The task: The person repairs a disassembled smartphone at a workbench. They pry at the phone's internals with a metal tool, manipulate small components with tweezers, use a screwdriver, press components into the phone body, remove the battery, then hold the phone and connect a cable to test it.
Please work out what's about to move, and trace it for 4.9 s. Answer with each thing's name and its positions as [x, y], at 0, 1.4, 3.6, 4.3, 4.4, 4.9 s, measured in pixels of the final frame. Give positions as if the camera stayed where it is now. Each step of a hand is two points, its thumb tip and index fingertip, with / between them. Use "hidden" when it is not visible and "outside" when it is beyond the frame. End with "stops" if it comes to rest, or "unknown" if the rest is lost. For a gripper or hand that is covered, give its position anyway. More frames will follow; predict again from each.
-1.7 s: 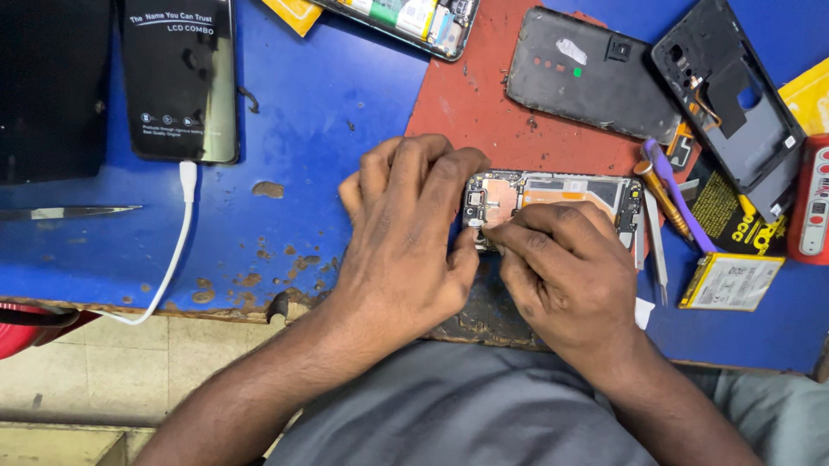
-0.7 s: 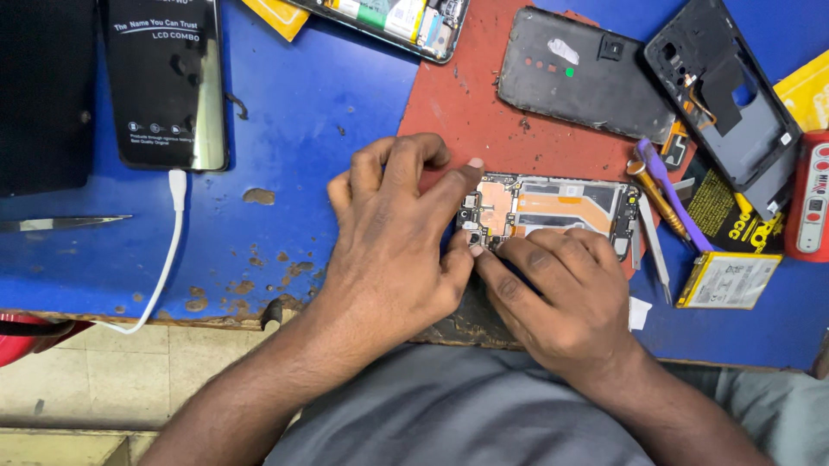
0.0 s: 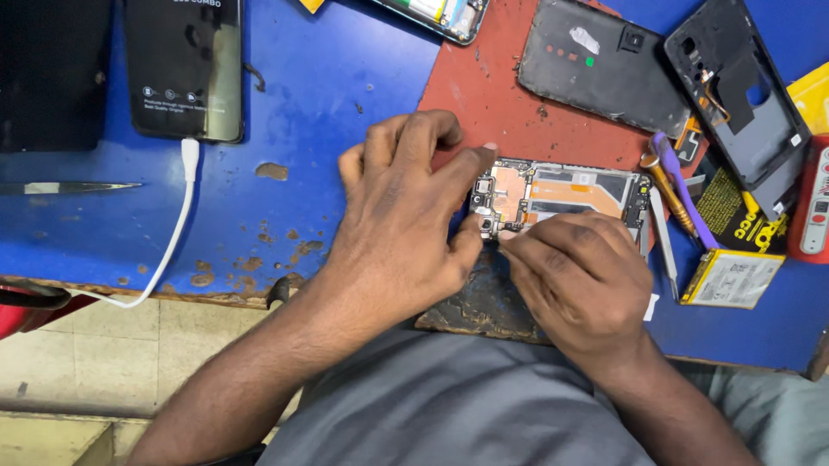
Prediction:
opened smartphone with orange flex cables: [560, 203] [550, 195] [558, 198] [546, 193] [544, 193] [529, 179]
small black flex connector: hidden hidden hidden [515, 202] [501, 201] [480, 195]
left hand: [470, 228]/[485, 154] [469, 215]/[484, 146] [465, 211]/[484, 142] [478, 252]/[492, 138] [480, 256]/[495, 141] [453, 251]/[456, 183]
right hand: [509, 251]/[512, 236] [501, 243]/[495, 227] outside [533, 205]/[544, 184] [529, 203]/[549, 186] [499, 193]/[535, 179]

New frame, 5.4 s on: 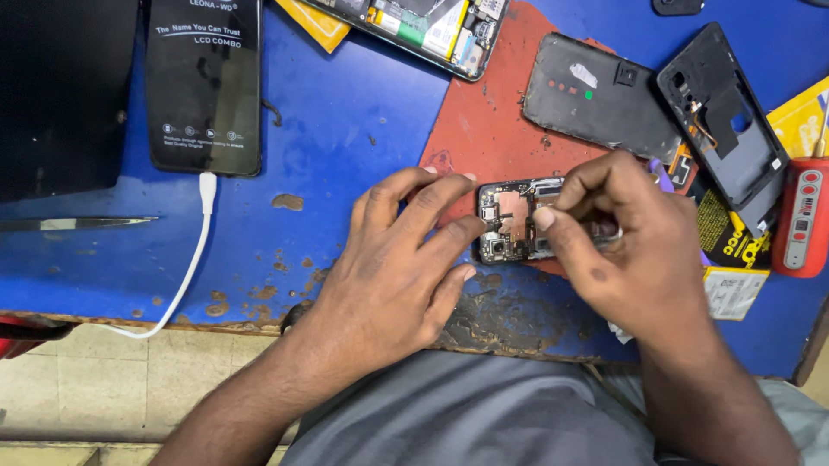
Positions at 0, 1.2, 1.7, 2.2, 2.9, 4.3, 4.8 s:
opened smartphone with orange flex cables: [544, 217] [570, 203] [563, 224] [568, 220] stops
left hand: [464, 277]/[478, 222] [464, 270]/[498, 231] [468, 279]/[501, 242] [494, 283]/[525, 228] [497, 278]/[519, 236] [464, 271]/[500, 237] [464, 270]/[493, 230]
right hand: [545, 210]/[569, 201] [530, 285]/[513, 237] [608, 233]/[601, 214] [602, 237]/[596, 220] [599, 236]/[593, 216] [703, 149]/[694, 134] unknown

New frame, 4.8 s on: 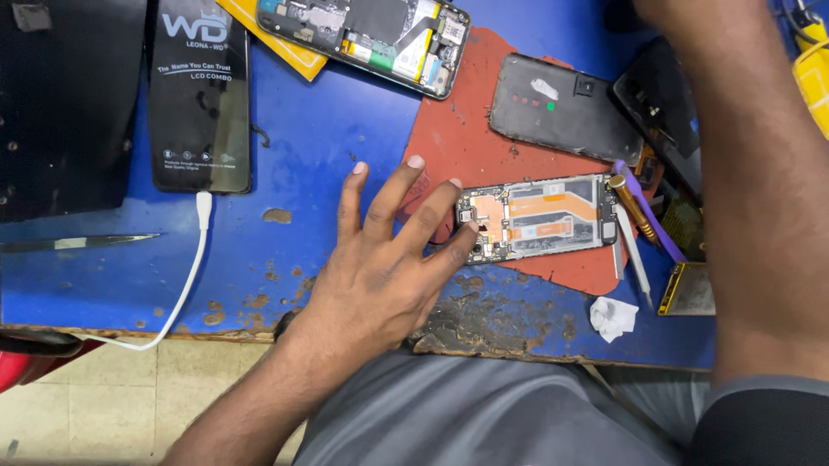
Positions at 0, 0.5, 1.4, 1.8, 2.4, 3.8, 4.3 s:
tiny camera module: hidden hidden [541, 269] [539, 288] [533, 302] [516, 253] [522, 243]
left hand: [442, 272]/[466, 233] [445, 276]/[467, 236] [519, 311]/[512, 271] [534, 301]/[535, 282] [531, 308]/[530, 298] [485, 297]/[491, 268] [484, 301]/[491, 270]

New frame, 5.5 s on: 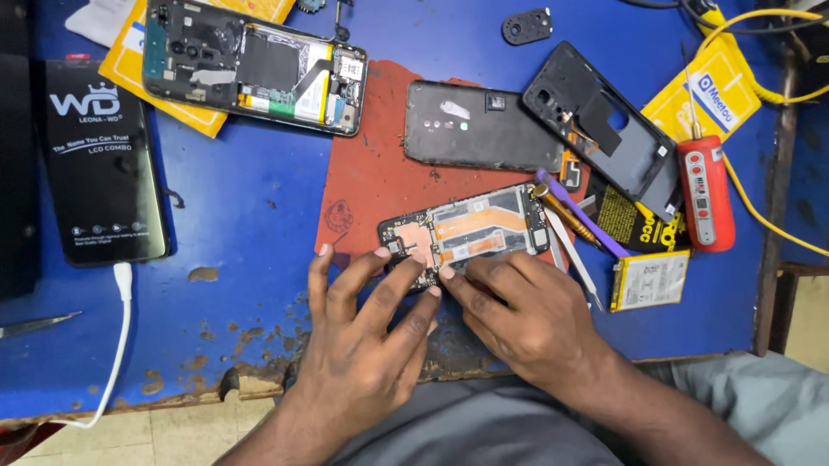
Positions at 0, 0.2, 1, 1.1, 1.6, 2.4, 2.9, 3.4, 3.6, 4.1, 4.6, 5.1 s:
opened smartphone with orange flex cables: [464, 236] [466, 240] [467, 236] [466, 234] [466, 237] [467, 237] [467, 240] [478, 246] [465, 256] [445, 250] [434, 259] [444, 260]
yellow-edged phone battery: [650, 281] [650, 281] [650, 281] [650, 281] [650, 281] [650, 281] [650, 281] [650, 281] [650, 281] [650, 281] [658, 293] [672, 284]
left hand: [424, 330]/[432, 293] [423, 332]/[432, 296] [428, 328]/[433, 289] [428, 327]/[432, 289] [428, 328]/[433, 289] [428, 329]/[431, 293] [412, 315]/[407, 266] [436, 305]/[427, 220] [420, 312]/[418, 225] [417, 317]/[429, 282] [428, 324]/[447, 286] [454, 327]/[467, 293]
right hand: [464, 306]/[446, 271] [469, 306]/[447, 275] [471, 300]/[451, 274] [467, 298]/[447, 272] [471, 296]/[452, 272] [473, 295]/[452, 274] [480, 295]/[458, 272] [567, 259]/[573, 255] [559, 274]/[562, 262] [495, 312]/[493, 287] [653, 326]/[661, 271] [679, 298]/[689, 289]

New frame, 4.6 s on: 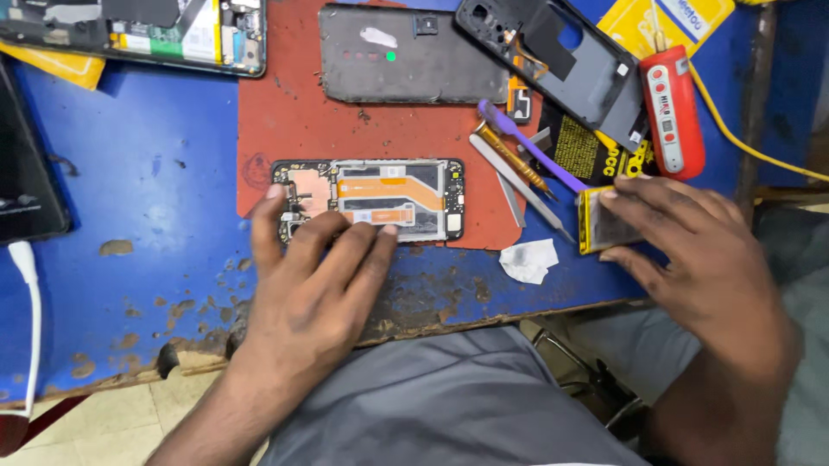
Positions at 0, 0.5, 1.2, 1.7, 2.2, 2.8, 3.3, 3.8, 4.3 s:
opened smartphone with orange flex cables: [368, 202] [376, 203] [357, 200] [355, 199] [355, 198] [357, 214] [372, 248] [371, 260] [276, 241]
yellow-edged phone battery: [614, 219] [622, 207] [382, 202] [374, 198] [373, 198] [381, 228] [401, 280] [400, 298] [331, 262]
left hand: [366, 271]/[382, 229] [392, 271]/[401, 234] [379, 297]/[379, 248] [375, 304]/[372, 246] [367, 304]/[366, 264] [267, 300]/[176, 239] [395, 267]/[387, 195] [395, 272]/[395, 212] [296, 242]/[270, 161]
right hand: [610, 255]/[615, 194] [630, 219]/[640, 208] [404, 236]/[389, 211] [398, 244]/[378, 211] [393, 249]/[376, 213] [381, 272]/[387, 198] [398, 300]/[394, 222] [396, 316]/[386, 238] [594, 224]/[626, 209]

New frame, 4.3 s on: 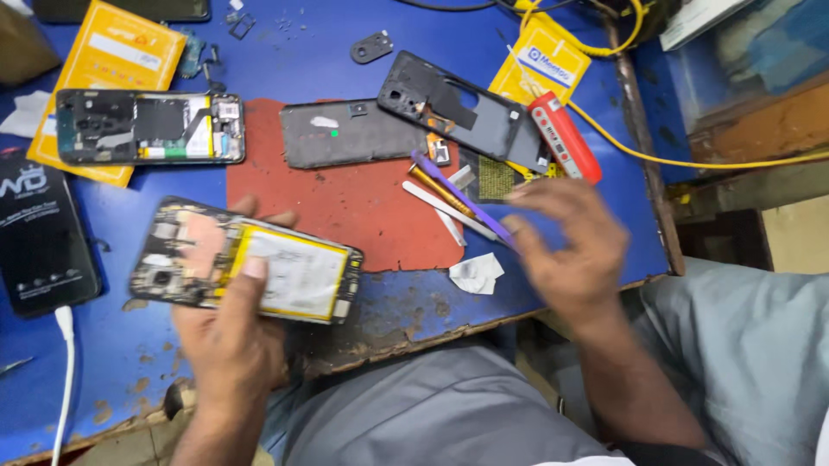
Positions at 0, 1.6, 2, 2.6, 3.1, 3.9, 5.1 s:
opened smartphone with orange flex cables: [246, 261] [363, 44] [426, 164] [380, 219] [294, 242] [251, 267] [216, 280]
white charging cable: hidden hidden hidden outside [104, 458] [108, 432] [93, 443]
left hand: [260, 258]/[240, 204] [314, 175]/[223, 84] outside outside [175, 440]/[197, 424] [209, 377]/[198, 372] [196, 378]/[180, 374]
right hand: [509, 220]/[521, 200] [388, 126]/[390, 81] [389, 173]/[386, 127] [366, 236]/[348, 185] [314, 291]/[287, 230] [274, 297]/[262, 295] [236, 313]/[229, 324]

